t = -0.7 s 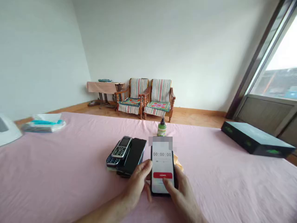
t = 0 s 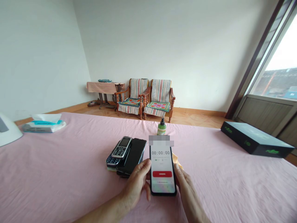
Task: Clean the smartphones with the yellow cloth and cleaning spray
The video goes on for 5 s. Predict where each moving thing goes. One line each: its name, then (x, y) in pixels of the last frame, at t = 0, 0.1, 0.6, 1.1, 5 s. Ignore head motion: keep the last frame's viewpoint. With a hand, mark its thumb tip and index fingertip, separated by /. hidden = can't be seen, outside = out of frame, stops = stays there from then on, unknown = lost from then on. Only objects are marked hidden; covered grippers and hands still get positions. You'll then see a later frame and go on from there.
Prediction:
left hand: (153, 160)/(159, 164) (153, 160)/(159, 163) (154, 161)/(161, 163) (155, 159)/(160, 163) (169, 185)/(170, 186)
right hand: (175, 164)/(163, 162) (177, 163)/(162, 160) (179, 165)/(165, 161) (177, 165)/(165, 162) (203, 205)/(198, 189)

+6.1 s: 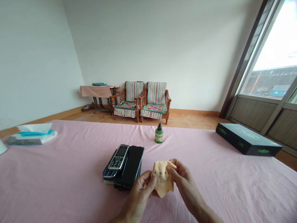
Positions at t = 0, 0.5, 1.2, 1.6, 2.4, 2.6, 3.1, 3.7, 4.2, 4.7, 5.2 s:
yellow cloth: (163, 177) (171, 166) (162, 188) (162, 188) (161, 188) (161, 190) (163, 191) (167, 178) (165, 169) (167, 170) (164, 168)
green spray bottle: (159, 135) (159, 135) (159, 135) (159, 135) (158, 135) (162, 140) (183, 174) (192, 172) (189, 172) (187, 174) (187, 175)
left hand: (158, 176)/(164, 177) (160, 182)/(155, 167) (159, 178)/(163, 176) (158, 177)/(160, 171) (156, 179)/(158, 187) (158, 179)/(160, 186) (161, 175)/(165, 179) (165, 168)/(168, 168) (162, 163)/(164, 160) (164, 163)/(166, 162) (161, 162)/(161, 160)
right hand: (169, 166)/(169, 171) (173, 166)/(172, 167) (161, 178)/(159, 174) (166, 170)/(164, 177) (156, 133)/(158, 127) (157, 140)/(161, 137) (177, 171)/(182, 169) (186, 167)/(193, 148) (184, 173)/(185, 154) (181, 175)/(182, 157) (183, 176)/(182, 158)

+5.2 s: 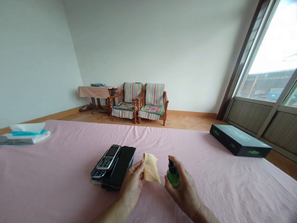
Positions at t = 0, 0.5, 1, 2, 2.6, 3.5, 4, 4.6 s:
yellow cloth: (151, 168) (150, 168) (150, 167) (150, 170) (149, 171) (150, 175) (151, 177) (158, 183)
green spray bottle: (173, 175) (175, 174) (175, 174) (178, 177) (178, 177) (157, 136) stops
left hand: (149, 162)/(150, 160) (148, 162)/(149, 159) (148, 162)/(149, 160) (147, 163)/(149, 160) (147, 164)/(148, 162) (146, 167)/(151, 167) (147, 167)/(151, 167) (152, 171)/(158, 175)
right hand: (170, 177)/(170, 158) (171, 175)/(172, 156) (172, 175)/(173, 156) (173, 172)/(177, 154) (173, 171)/(177, 155) (152, 132)/(159, 124) (159, 156)/(156, 153) (163, 172)/(159, 176)

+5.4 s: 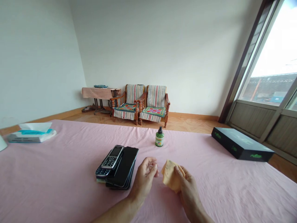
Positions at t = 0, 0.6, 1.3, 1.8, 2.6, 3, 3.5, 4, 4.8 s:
yellow cloth: (171, 175) (173, 177) (173, 178) (174, 177) (180, 173) (179, 170) (168, 173) (168, 173) (181, 169)
black smartphone: (125, 165) (125, 165) (125, 167) (130, 166) (162, 188) (162, 194) stops
left hand: (159, 162)/(157, 162) (133, 192)/(141, 173) (118, 187)/(124, 178) (123, 178)/(133, 171) (170, 217)/(177, 215) outside/(160, 200) outside/(163, 204) stops
right hand: (176, 166)/(171, 169) (176, 168)/(172, 169) (175, 169)/(171, 170) (177, 168)/(173, 168) (181, 166)/(176, 163) (178, 165)/(175, 165) (169, 174)/(163, 176) (167, 174)/(163, 173) (177, 164)/(178, 166)

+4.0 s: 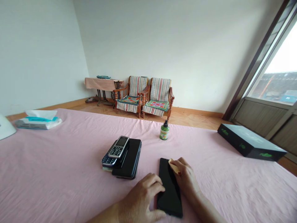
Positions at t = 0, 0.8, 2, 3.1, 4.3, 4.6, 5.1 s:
yellow cloth: (174, 166) (188, 163) (168, 167) (171, 175) (167, 167) (166, 168) (166, 165)
right hand: (173, 167)/(168, 166) (183, 157)/(184, 160) (171, 169)/(163, 171) (170, 177)/(162, 179) (173, 169)/(162, 165) (172, 169)/(160, 165) (169, 166)/(159, 160)

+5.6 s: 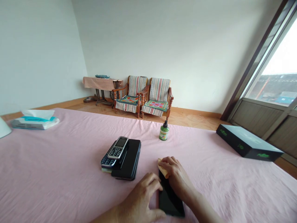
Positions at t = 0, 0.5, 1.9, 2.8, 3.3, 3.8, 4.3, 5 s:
yellow cloth: (163, 168) (163, 174) (164, 164) (164, 165) (164, 163) (173, 167) (175, 172) (176, 168)
right hand: (169, 170)/(156, 166) (169, 175)/(156, 172) (170, 166)/(160, 160) (171, 166)/(160, 160) (170, 166)/(160, 160) (180, 173)/(169, 173) (180, 174)/(173, 174) (178, 167)/(175, 171)

